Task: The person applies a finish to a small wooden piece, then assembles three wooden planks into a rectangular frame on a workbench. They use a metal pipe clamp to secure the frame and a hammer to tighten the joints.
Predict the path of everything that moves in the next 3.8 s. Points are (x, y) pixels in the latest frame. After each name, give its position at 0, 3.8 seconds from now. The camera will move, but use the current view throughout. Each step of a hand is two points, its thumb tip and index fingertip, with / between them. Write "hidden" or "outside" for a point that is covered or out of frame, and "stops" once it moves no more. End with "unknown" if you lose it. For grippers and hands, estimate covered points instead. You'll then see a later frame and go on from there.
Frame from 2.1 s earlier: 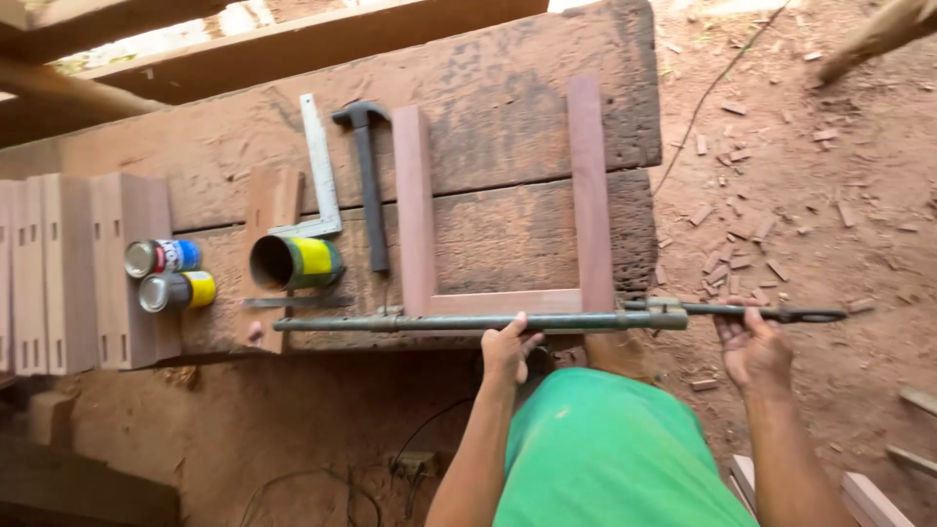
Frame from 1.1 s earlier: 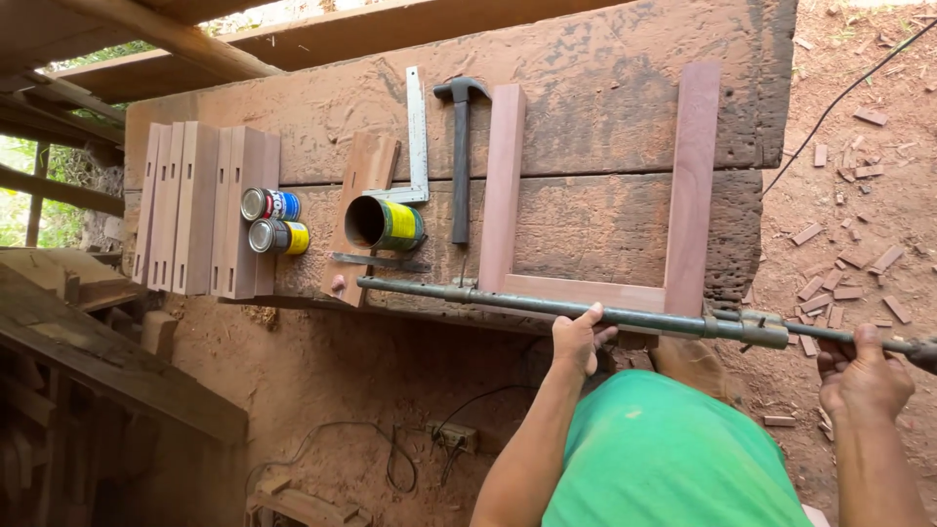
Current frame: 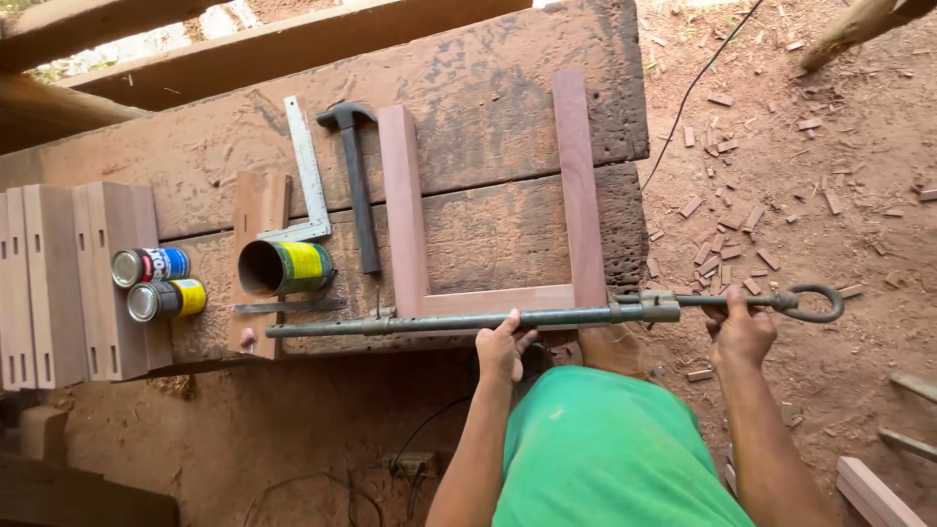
right hand: (737, 291)/(742, 295) (794, 291)/(817, 286)

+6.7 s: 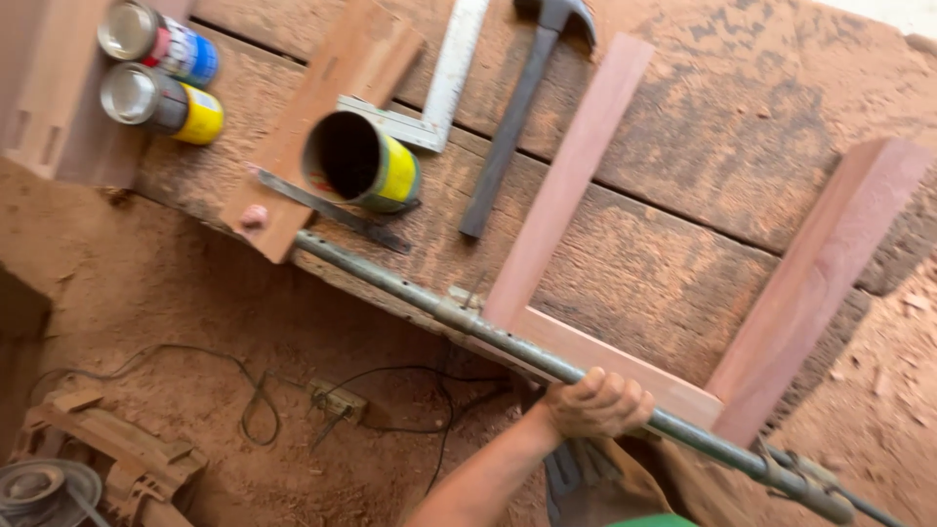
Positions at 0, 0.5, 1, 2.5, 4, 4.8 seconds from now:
long metal pipe clamp: (666, 423) (655, 428) (638, 406) (689, 397) stops
metal try square: (447, 81) (447, 81) (447, 81) (518, 48) (808, 262) (798, 253)
left hand: (644, 391)/(642, 384) (632, 405)/(644, 396) (577, 390)/(580, 365) (507, 102)/(484, 68) (769, 323)/(758, 302) (766, 317)/(759, 296)

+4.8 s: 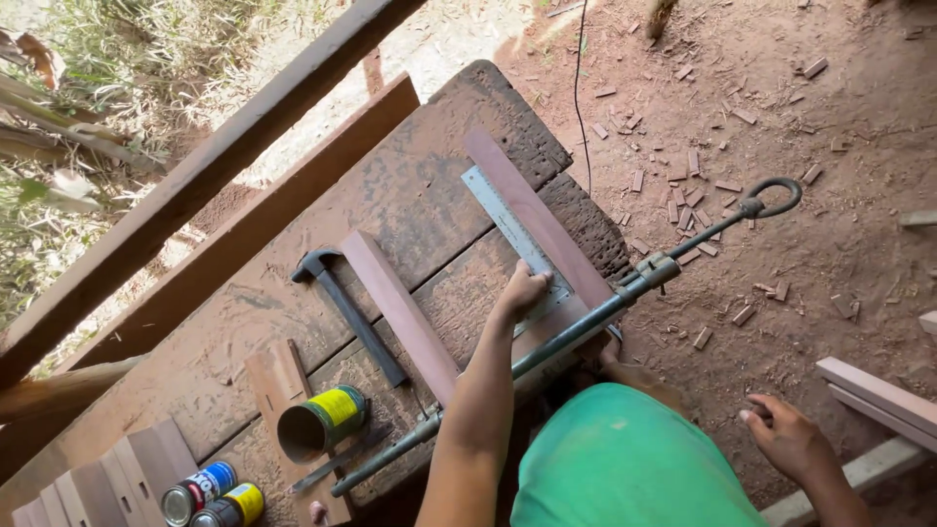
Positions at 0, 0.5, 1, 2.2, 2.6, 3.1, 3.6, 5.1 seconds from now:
metal try square: (515, 239) (506, 241) (443, 341) (429, 335) (425, 328) (315, 362) (301, 366) (301, 366)
black claw hammer: (351, 313) (351, 313) (351, 313) (351, 313) (351, 313) (351, 313) (351, 313) (628, 418)
left hand: (546, 274)/(539, 266) (538, 276)/(536, 272) (459, 356)/(480, 320) (455, 439)/(414, 423) (453, 438)/(411, 423) (448, 442)/(416, 422) (426, 408)/(421, 409) (438, 439)/(401, 427)
right hand: (748, 415)/(753, 400) (703, 376)/(699, 356) (530, 439)/(512, 365) (486, 371)/(482, 356) (488, 353)/(476, 340) (389, 360)/(372, 358) (432, 355)/(424, 348) (629, 460)/(623, 428)

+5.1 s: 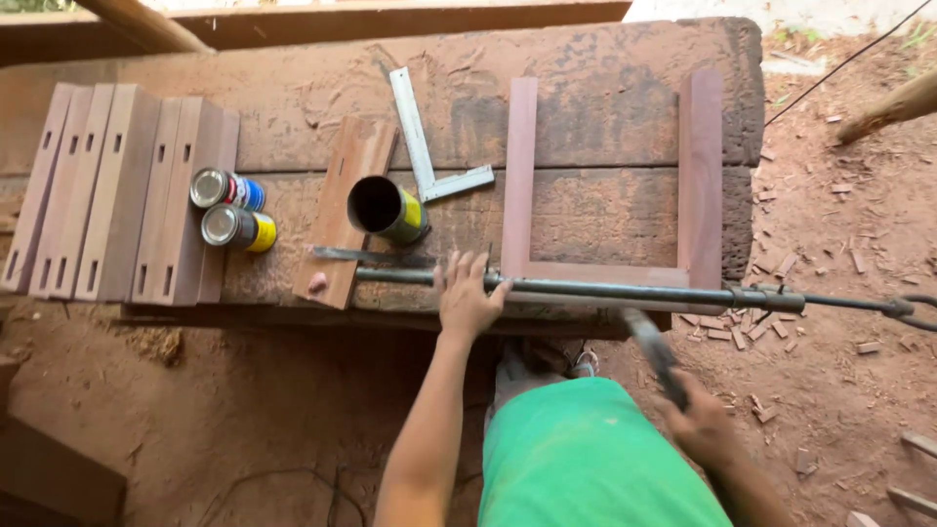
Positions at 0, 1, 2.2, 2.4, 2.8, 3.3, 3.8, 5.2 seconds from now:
black claw hammer: (671, 378) (598, 343) (700, 388) (695, 387) (677, 481) (699, 468) (605, 352) (619, 356)
left hand: (507, 285)/(480, 256) (515, 283)/(490, 249) (592, 307)/(593, 263) (589, 305)/(592, 263) (588, 321)/(581, 275) (382, 334)/(377, 329) (332, 312)/(329, 308) (437, 190)/(438, 190)
right hand: (658, 404)/(663, 381) (593, 364)/(602, 356) (673, 375)/(678, 384) (669, 374)/(675, 383) (661, 487)/(663, 496) (683, 483)/(685, 469) (597, 373)/(595, 384) unknown

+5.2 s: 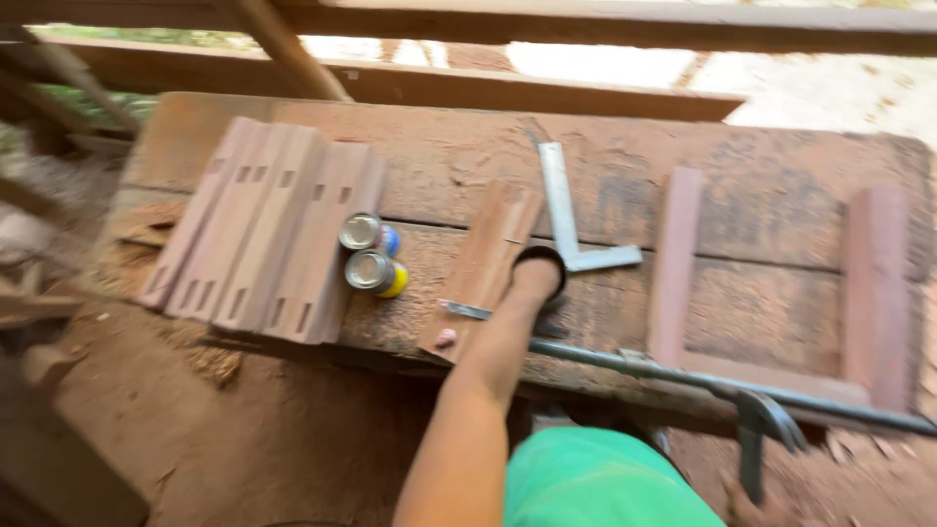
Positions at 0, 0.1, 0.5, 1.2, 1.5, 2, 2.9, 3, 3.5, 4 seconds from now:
black claw hammer: (743, 466) (743, 466) (734, 477) (721, 482) (716, 479) (714, 480) (737, 472) (747, 466) (696, 461) (725, 468)
left hand: (551, 266)/(548, 265) (549, 275)/(545, 276) (536, 275)/(533, 280) (668, 357)/(667, 357) (661, 354)/(659, 357) (656, 355)/(656, 357) (658, 358)/(657, 359) (658, 359)/(657, 360) stops

